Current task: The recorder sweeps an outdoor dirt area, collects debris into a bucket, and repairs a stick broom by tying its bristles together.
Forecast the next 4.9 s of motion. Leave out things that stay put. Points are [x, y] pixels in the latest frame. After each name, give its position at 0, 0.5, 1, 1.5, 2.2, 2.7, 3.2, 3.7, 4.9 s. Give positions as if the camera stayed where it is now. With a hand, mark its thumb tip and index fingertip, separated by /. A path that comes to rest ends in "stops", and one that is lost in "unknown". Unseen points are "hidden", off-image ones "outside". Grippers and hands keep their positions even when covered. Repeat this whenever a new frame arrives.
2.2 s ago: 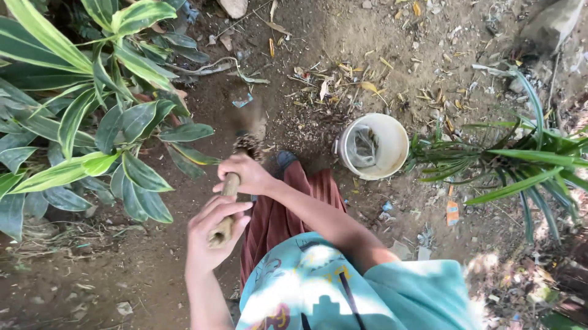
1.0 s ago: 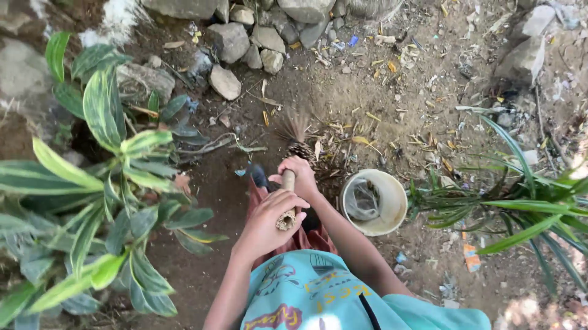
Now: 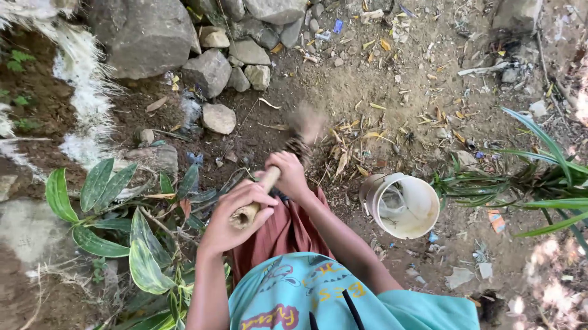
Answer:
stick broom with wooden handle: [295, 149] [321, 168] [323, 101] [349, 46] outside outside [415, 22] outside outside
pile of dry leaves and twigs: [345, 151] [358, 154] [362, 145] stops
left hand: [273, 213]/[272, 203] [287, 197]/[287, 192] [310, 159]/[310, 150] [359, 40]/[361, 35] outside outside outside outside outside
right hand: [256, 175]/[269, 169] [291, 179]/[294, 174] [285, 123]/[301, 120] [333, 61]/[334, 58] [350, 16]/[355, 13] outside [376, 30]/[382, 25] outside outside/[350, 2]

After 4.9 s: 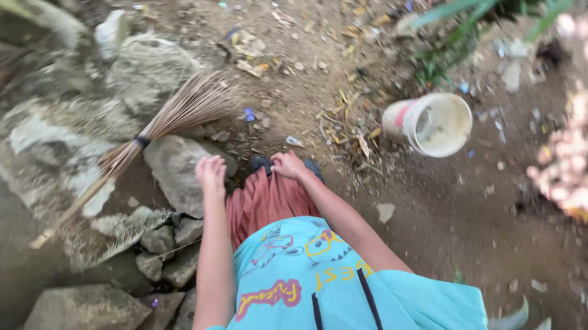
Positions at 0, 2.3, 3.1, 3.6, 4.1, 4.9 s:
translucent plastic bag: [424, 122] [420, 149] [380, 186] [356, 166] [342, 163] [361, 166]
pile of dry leaves and twigs: [351, 133] [351, 133] [351, 133] [351, 133] [357, 154] [380, 160]
right hand: [272, 171]/[271, 160] [456, 152]/[454, 151] [394, 190]/[386, 190] unknown

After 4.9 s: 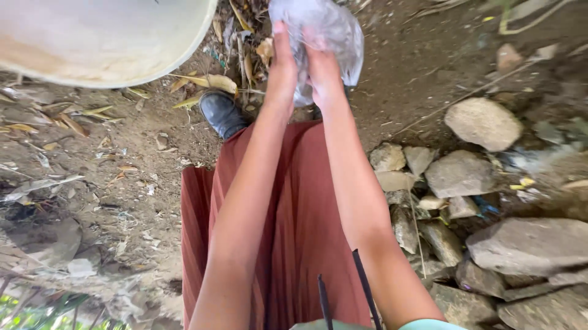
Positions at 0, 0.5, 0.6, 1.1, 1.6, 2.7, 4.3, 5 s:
translucent plastic bag: [317, 41] [240, 259] hidden [96, 20] [291, 97] [264, 62] [120, 6] [267, 21]
pile of dry leaves and twigs: [299, 50] [251, 23] outside outside stops
left hand: [276, 29]/[282, 23] outside/[133, 68] unknown
right hand: [307, 32]/[302, 30] [243, 82]/[240, 43] [14, 37]/outside outside [295, 81]/[312, 69] [268, 52]/[264, 58] outside [274, 11]/outside

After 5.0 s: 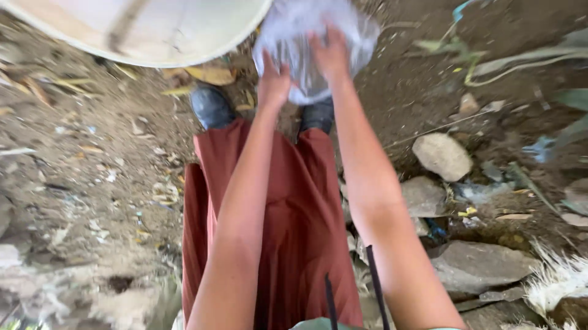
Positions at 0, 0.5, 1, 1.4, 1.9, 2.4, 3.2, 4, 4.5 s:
translucent plastic bag: [311, 44] [310, 51] [309, 59] [308, 65] [360, 70] outside outside outside hidden
left hand: [286, 63]/[261, 48] [266, 40]/[259, 37] [257, 45]/[254, 39] [289, 62]/[298, 56] [331, 170]/[343, 111] outside outside/[284, 300] outside [387, 316]/[381, 308]

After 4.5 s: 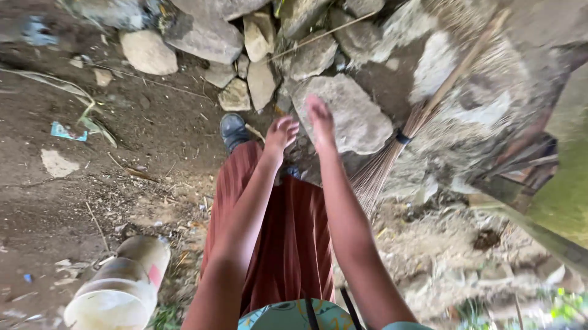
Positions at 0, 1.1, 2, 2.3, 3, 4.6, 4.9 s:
stick broom with wooden handle: [411, 130] [411, 130] [411, 130] [411, 130] [411, 130] [381, 144] [403, 133]
thin loose broom bristle: [317, 39] [240, 89] hidden hidden [211, 69] [391, 160] [388, 175]
thin loose broom bristle: [152, 81] hidden hidden hidden [213, 65] [375, 156] [372, 172]
left hand: [286, 121]/[292, 117] [245, 83]/[256, 82] [192, 97]/[191, 98] unknown
right hand: [308, 104]/[309, 96] [262, 91]/[257, 79] [193, 98]/[192, 96] [191, 104]/[193, 103] [230, 116]/[227, 116] [385, 156]/[385, 153] [387, 175]/[388, 175]

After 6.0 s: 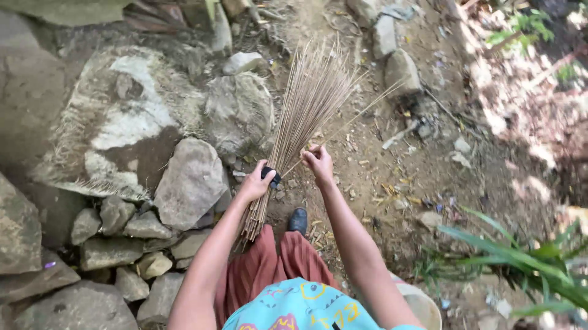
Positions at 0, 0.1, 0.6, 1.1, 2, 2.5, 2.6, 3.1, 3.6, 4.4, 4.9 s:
stick broom with wooden handle: [268, 180] [280, 184] [325, 185] [351, 185] [365, 183] [366, 188] [367, 190] [365, 187] [366, 184] [371, 185] [405, 153]
thin loose broom bristle: [340, 128] [351, 133] [399, 142] [428, 136] [441, 152] hidden hidden hidden hidden hidden hidden
thin loose broom bristle: [340, 128] [351, 133] [399, 142] [439, 144] [457, 152] [448, 150] [439, 144] [450, 142] [418, 150] hidden hidden
left hand: [275, 170]/[266, 157] [290, 175]/[281, 160] [339, 181]/[329, 162] [364, 175]/[354, 160] [376, 171]/[365, 157] [379, 179]/[369, 164] [378, 180]/[369, 166] [375, 178]/[364, 163] [378, 171]/[367, 156] [380, 177]/[368, 158] [398, 160]/[391, 128]
right hand: [306, 151]/[309, 148] [316, 156]/[318, 153] [353, 169]/[354, 166] [428, 157]/[428, 155] [453, 155]/[455, 155] [444, 155]/[445, 155] [430, 152]/[431, 151] [399, 172]/[396, 174] [394, 173]/[389, 180] [396, 169]/[393, 177] [392, 152]/[403, 140]

